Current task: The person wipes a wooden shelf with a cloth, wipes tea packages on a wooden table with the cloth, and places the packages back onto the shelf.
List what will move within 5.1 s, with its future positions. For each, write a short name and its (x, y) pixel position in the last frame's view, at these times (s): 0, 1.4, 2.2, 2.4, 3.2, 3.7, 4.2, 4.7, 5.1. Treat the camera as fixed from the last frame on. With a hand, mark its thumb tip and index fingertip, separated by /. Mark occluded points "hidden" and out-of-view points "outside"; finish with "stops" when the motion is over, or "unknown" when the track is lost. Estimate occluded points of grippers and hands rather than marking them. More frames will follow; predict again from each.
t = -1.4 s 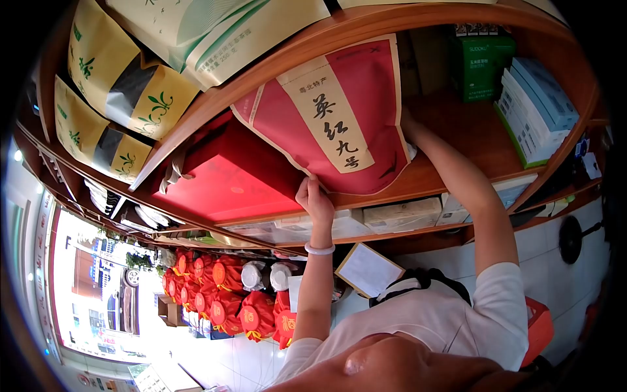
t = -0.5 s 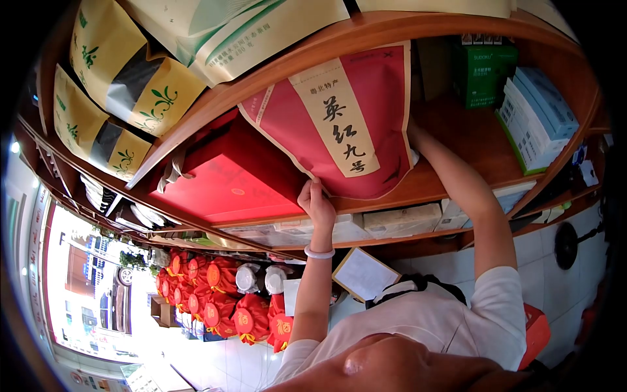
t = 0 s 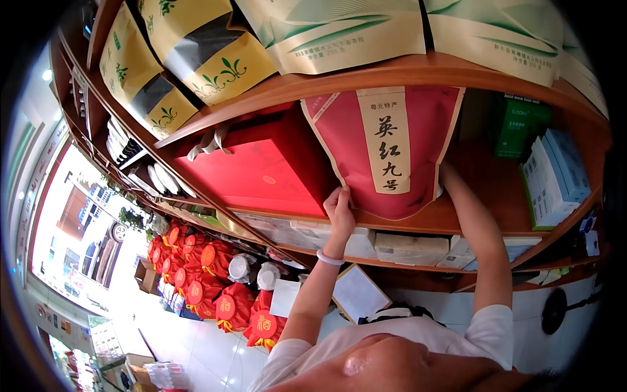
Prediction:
white cloth: hidden (430, 182) (423, 173) (424, 172) (479, 185) (499, 208) (506, 206) (498, 211) (468, 213)
maroon tea pouch with tan label: (387, 149) (360, 147) (352, 146) (352, 144) (354, 138) (358, 141) (361, 136) (366, 140) (372, 142)
left hand: (343, 186)/(351, 199) (331, 188)/(338, 187) (332, 187)/(336, 181) (330, 188)/(335, 181) (333, 188)/(338, 182) stops

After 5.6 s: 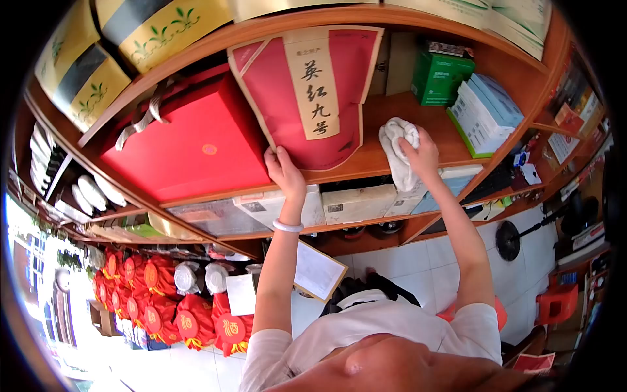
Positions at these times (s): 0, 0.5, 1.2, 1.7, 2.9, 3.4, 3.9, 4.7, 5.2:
white cloth: (398, 150) (404, 149) (454, 349) (469, 391) outside outside outside outside outside
maroon tea pouch with tan label: (313, 96) (298, 93) (330, 107) hidden hidden hidden hidden hidden hidden
left hand: (278, 148)/(277, 144) (283, 147)/(272, 143) (333, 196)/(312, 184) (454, 292)/(452, 292) outside outside outside (498, 389)/(500, 390) (498, 389)/(500, 390)
right hand: (401, 139)/(412, 126) (406, 145)/(417, 131) (466, 347)/(465, 352) outside outside outside outside outside outside

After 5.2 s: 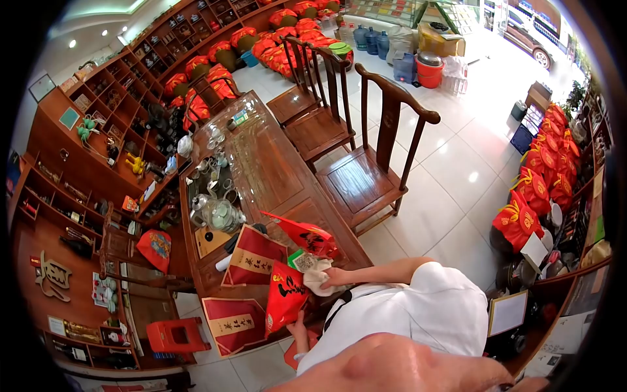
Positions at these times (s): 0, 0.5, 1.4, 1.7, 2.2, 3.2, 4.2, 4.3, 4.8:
white cloth: (318, 279) (328, 279) (306, 287) (337, 268) (336, 266) (318, 260) (321, 284) (313, 268) (287, 294)
glossy red tea bag: (286, 295) (288, 293) (280, 293) (283, 294) (276, 296) (260, 309) stops
glossy red tea bag: (308, 236) (308, 236) (308, 236) (308, 236) (308, 236) (276, 214) (290, 255) (291, 261) (300, 255)
left hand: (302, 312)/(292, 307) (303, 310)/(295, 306) (302, 308)/(297, 305) (299, 307)/(298, 306) (294, 308)/(293, 307) (278, 293)/(288, 280) (316, 296)/(308, 287) (321, 298)/(311, 288) (320, 300)/(312, 292)
right hand: (321, 289)/(320, 278) (339, 295)/(332, 285) (312, 294)/(301, 285) (346, 274)/(343, 265) (343, 266)/(338, 254) (320, 225)/(305, 215) (320, 279)/(305, 261) (312, 256)/(300, 238) (287, 297)/(272, 297)

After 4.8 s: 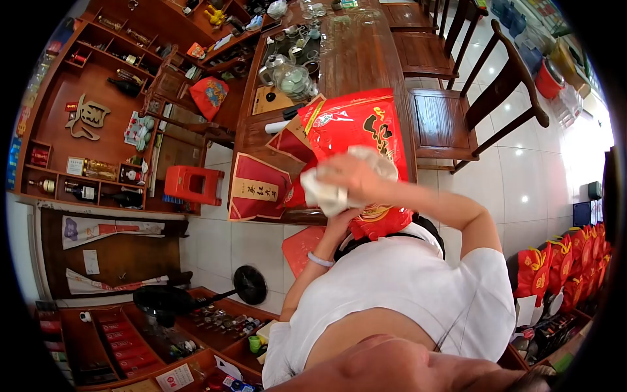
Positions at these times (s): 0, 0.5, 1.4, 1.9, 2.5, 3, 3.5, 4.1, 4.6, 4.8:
white cloth: (338, 184) (368, 149) hidden hidden hidden hidden hidden (370, 174) (371, 177) (375, 178)
glossy red tea bag: (364, 152) (350, 158) (369, 160) (369, 162) (369, 163) (367, 160) (358, 148) (366, 204) stops
left hand: (359, 208)/(355, 195) (355, 204)/(352, 193) (363, 210)/(359, 195) (362, 206)/(359, 196) (364, 214)/(362, 198) (366, 212)/(361, 196) (359, 203)/(352, 186) (356, 218)/(351, 206) (353, 220)/(351, 211) (353, 224)/(351, 215)
right hand: (335, 187)/(321, 179) (382, 154)/(384, 134) (383, 171)/(384, 170) (397, 159)/(390, 159) (394, 142)/(377, 150) (391, 146)/(375, 154) (379, 137)/(369, 142) (368, 188)/(362, 194) (374, 190)/(372, 188) (388, 190)/(387, 191)

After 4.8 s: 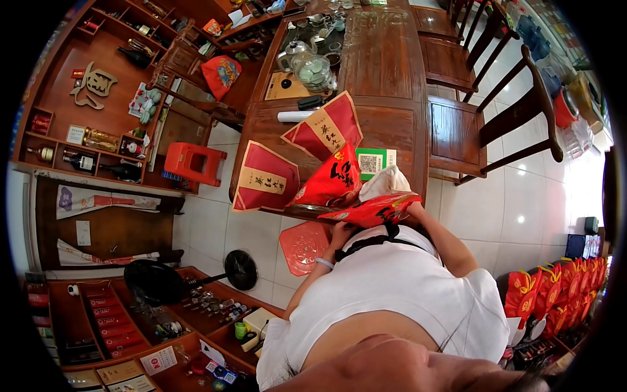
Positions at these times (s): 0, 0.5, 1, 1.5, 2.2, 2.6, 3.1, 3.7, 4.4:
left hand: (358, 228)/(358, 218) (334, 253)/(335, 250) (343, 244)/(343, 241) (337, 247)/(337, 246) stops

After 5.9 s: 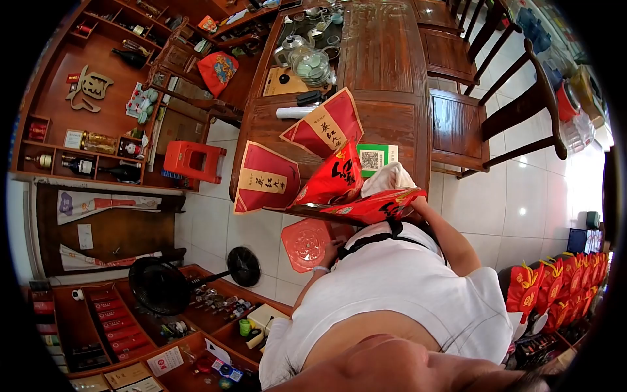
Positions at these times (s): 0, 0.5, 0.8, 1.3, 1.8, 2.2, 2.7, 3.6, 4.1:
white cloth: (389, 179) (389, 179) (389, 179) (389, 179) (388, 178) (383, 178) (352, 167) (386, 168) (389, 167)
left hand: (344, 242)/(343, 241) (339, 232)/(341, 230) (330, 211)/(328, 206) (322, 207)/(318, 204) (326, 197)/(326, 195) (331, 195)/(332, 193) (332, 195)/(334, 195) (334, 195)/(336, 196) (334, 201)/(334, 198)
right hand: (402, 193)/(402, 192) (403, 193)/(402, 194) (403, 193)/(403, 194) (403, 193)/(404, 193) (399, 179)/(406, 168) (392, 180)/(395, 170) (352, 172)/(345, 158) (393, 175)/(397, 159) (394, 167)/(378, 162)

